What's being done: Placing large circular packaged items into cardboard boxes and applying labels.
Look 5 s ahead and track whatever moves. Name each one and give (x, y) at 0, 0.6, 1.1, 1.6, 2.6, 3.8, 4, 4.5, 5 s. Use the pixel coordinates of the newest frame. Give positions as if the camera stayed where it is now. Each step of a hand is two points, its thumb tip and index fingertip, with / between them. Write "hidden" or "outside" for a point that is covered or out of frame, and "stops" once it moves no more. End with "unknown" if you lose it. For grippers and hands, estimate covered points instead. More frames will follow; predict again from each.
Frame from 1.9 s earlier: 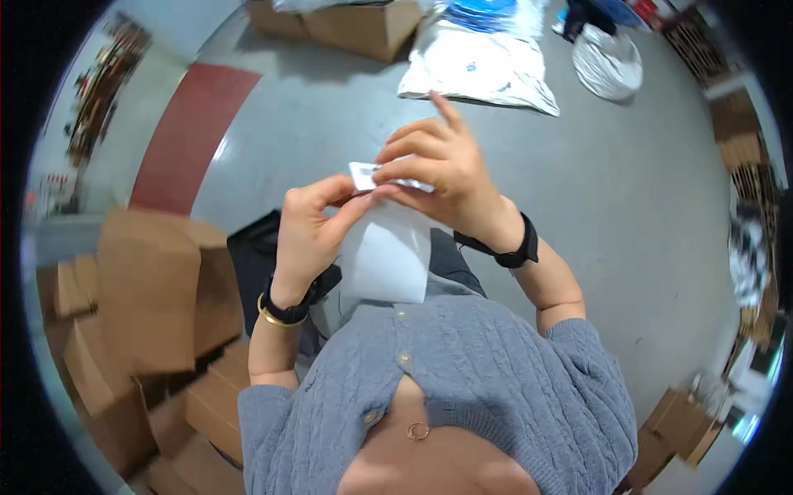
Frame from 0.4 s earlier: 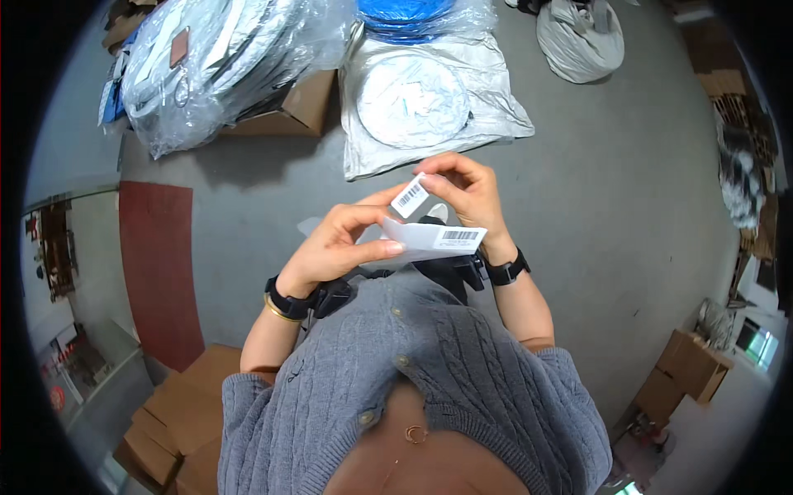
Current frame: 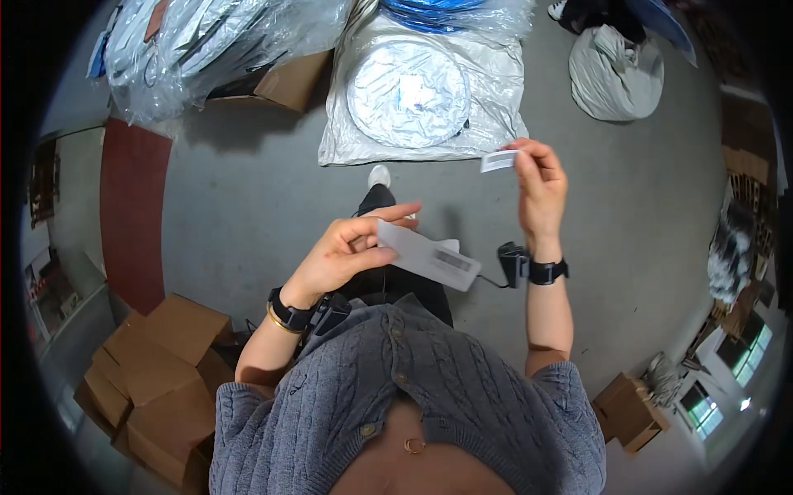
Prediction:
white label backing sheet: (424, 255) (410, 127) (342, 138) (352, 135) (375, 106) (371, 105) (373, 101) (341, 114) (278, 209)
small barcode sticker: (499, 161) (443, 59) (396, 88) (400, 85) (395, 90) (395, 90) (395, 90) hidden hidden
small barcode sticker: (451, 260) (437, 116) (327, 134) (337, 130) (380, 103) (375, 100) (378, 96) (324, 109) (251, 220)
round silver package in plastic wrap: (408, 94) (408, 94) (408, 94) (408, 94) (403, 100) (402, 103) (407, 99) (398, 101) (422, 136)
left hand: (394, 255)/(412, 233) (414, 131)/(415, 126) (331, 149)/(318, 146) (341, 143)/(330, 138) (371, 117)/(367, 118) (370, 119)/(365, 117) (370, 115)/(366, 112) (335, 132)/(327, 128) (264, 238)/(260, 236)
right hand: (519, 155)/(517, 151) (466, 73)/(467, 70) (403, 97)/(404, 94) (400, 100)/(402, 95) (435, 54)/(442, 45) (425, 50)/(439, 46) (431, 45)/(438, 48) (453, 113)/(450, 111) (489, 123)/(484, 117)

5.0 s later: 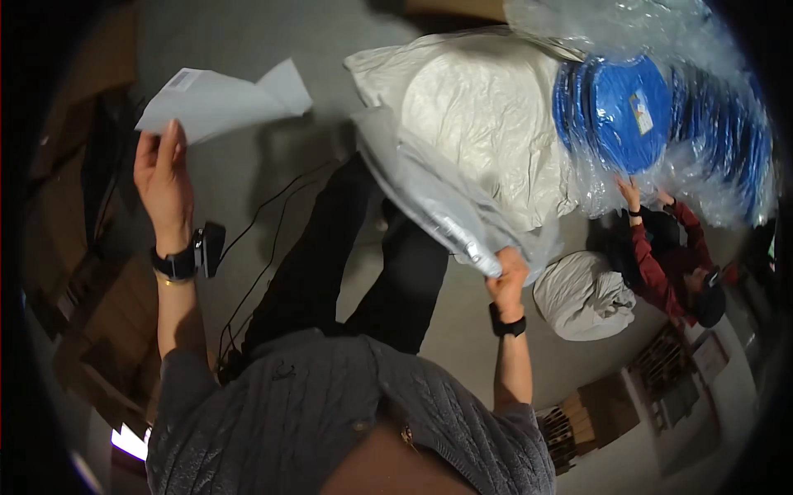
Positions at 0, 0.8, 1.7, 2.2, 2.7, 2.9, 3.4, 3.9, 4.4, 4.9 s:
white label backing sheet: (223, 103) (164, 357) (166, 427) (163, 422) (158, 420) (158, 417) (147, 406) stops
small barcode sticker: (182, 80) (137, 360) (152, 410) (157, 422) (156, 422) (157, 418) (151, 411) (145, 403) (149, 405) (134, 403)
round silver package in plastic wrap: (436, 204) (416, 246) (85, 374) (74, 396) (82, 401) (85, 393) (93, 343) (94, 361) (96, 382) (93, 375)
left hand: (167, 129)/(169, 114) (154, 390)/(150, 381) (161, 432)/(156, 428) (166, 431)/(163, 430) (164, 431)/(163, 430) (164, 426)/(164, 427) (151, 413)/(150, 412) stops
right hand: (489, 273)/(493, 267) (466, 290)/(470, 264) (85, 364)/(77, 351) unknown

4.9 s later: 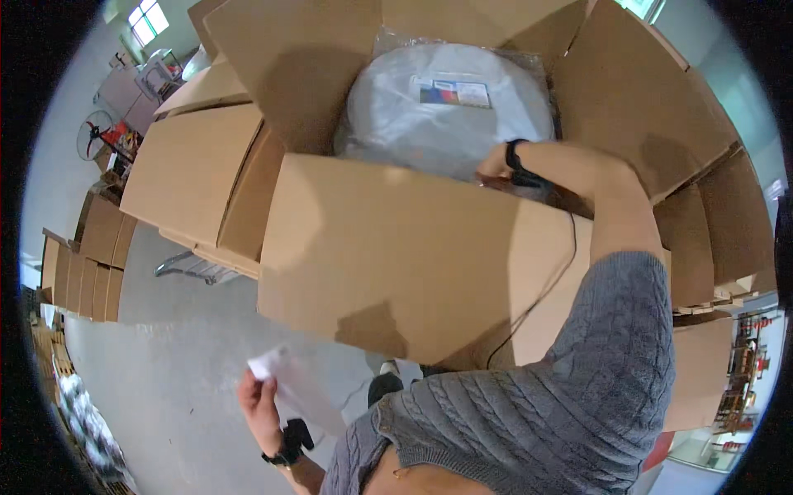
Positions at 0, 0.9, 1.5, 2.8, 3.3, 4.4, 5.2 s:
white label backing sheet: (297, 387) outside outside outside outside outside outside
small barcode sticker: (372, 453) outside outside hidden hidden hidden hidden
left hand: (271, 377)/(266, 365) outside outside unknown
right hand: (459, 179)/(462, 181) outside outside unknown

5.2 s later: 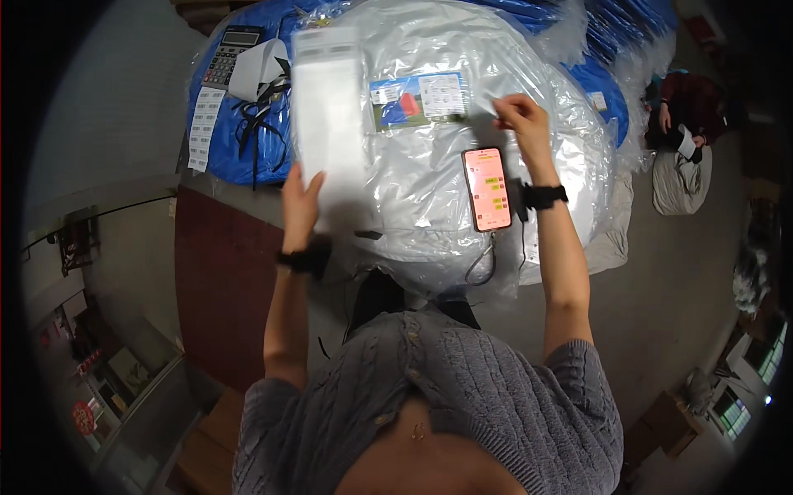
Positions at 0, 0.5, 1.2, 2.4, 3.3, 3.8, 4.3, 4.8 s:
small barcode sticker: (487, 103) (410, 86) (422, 95) stops
long strip of barcode labels: (331, 130) (283, 182) (296, 156) (323, 180) (331, 170) (350, 159) (355, 169) (375, 171)
smartphone with wrist strap: (487, 188) (487, 188) (486, 187) (487, 191) (483, 187) (525, 209) (562, 196) (560, 198)
left hand: (326, 173)/(320, 163) (294, 250)/(288, 241) (300, 229)/(298, 221) (325, 257)/(319, 242) (328, 251)/(323, 237) (345, 250)/(338, 234) (352, 256)/(347, 241) (364, 251)/(359, 240)
right hand: (502, 105)/(504, 106) (417, 87)/(430, 88) (468, 209)/(516, 157) (495, 222)/(523, 199) (475, 227)/(523, 186) (522, 254)/(565, 217) (549, 226)/(595, 210) (548, 225)/(581, 211)

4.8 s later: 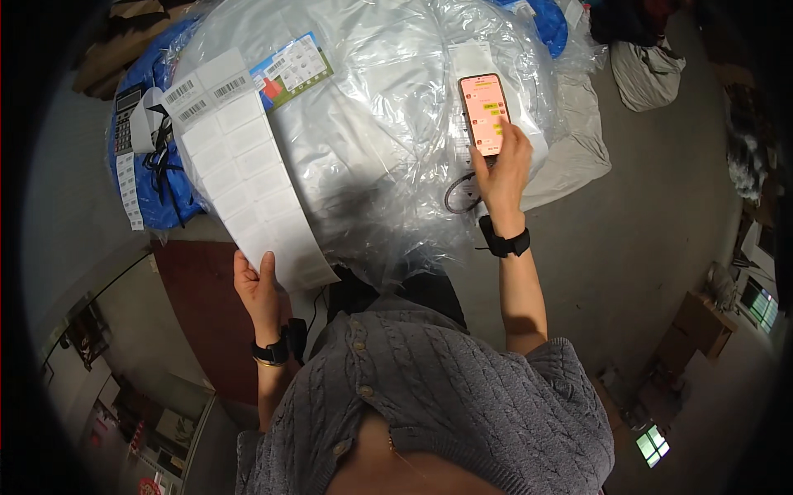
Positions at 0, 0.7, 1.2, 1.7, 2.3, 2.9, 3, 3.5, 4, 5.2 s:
round silver package in plastic wrap: (322, 109) (310, 105) (296, 112) (294, 110) (215, 175) (206, 185) (206, 186) (215, 176) (210, 176) (205, 181)
long strip of barcode labels: (245, 173) (216, 190) (212, 153) (201, 158) (171, 262) (159, 257) (157, 257) (177, 251) (172, 242) (338, 190)
left hand: (267, 254)/(261, 244) (229, 239)/(228, 226) (207, 187)/(211, 180) (200, 194)/(204, 189) (179, 284)/(183, 275) (164, 277)/(172, 272) (163, 277)/(172, 272) (184, 267)/(190, 264) (182, 261)/(185, 263) (293, 173)/(296, 161)
right hand: (476, 148)/(509, 119) (422, 82)/(445, 77) (421, 128)/(427, 123) (423, 127)/(425, 125) (285, 146)/(291, 142) (247, 213)/(280, 174) (248, 215)/(282, 177) (289, 182)/(317, 170) (307, 184)/(325, 169) (395, 224)/(392, 215)

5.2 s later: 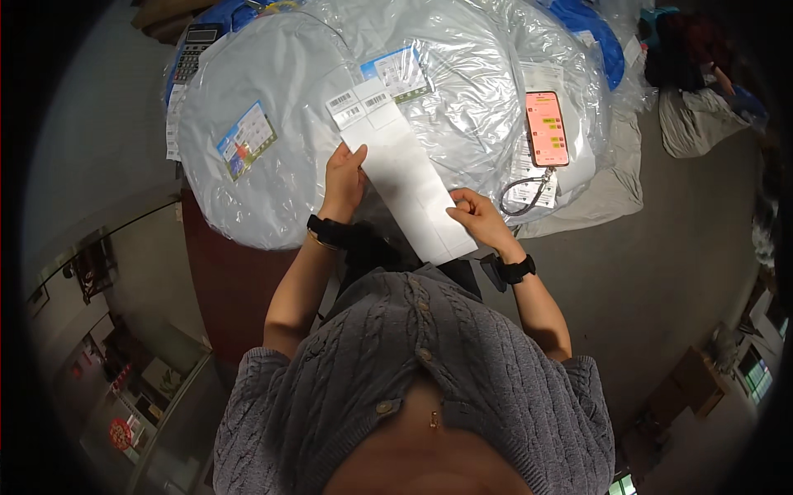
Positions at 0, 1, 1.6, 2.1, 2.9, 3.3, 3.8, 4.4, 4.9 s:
long strip of barcode labels: (403, 170) (427, 160) (415, 170) (401, 179) (401, 181) (406, 184) (407, 170) (400, 164) (410, 177)
left hand: (364, 145)/(367, 135) (405, 151)/(396, 126) (370, 142)/(368, 133) (355, 156)/(355, 149) (352, 158)/(352, 150) (350, 158)/(352, 152) (364, 153)/(366, 147) (361, 150)/(366, 142) (377, 165)/(347, 121)
right hand: (449, 213)/(447, 204) (457, 212)/(461, 215) (464, 210)/(464, 210) (460, 216)/(460, 217) (467, 212)/(468, 213) (468, 210)/(468, 209) (447, 162)/(455, 139) (431, 151)/(431, 127) (434, 143)/(435, 137)

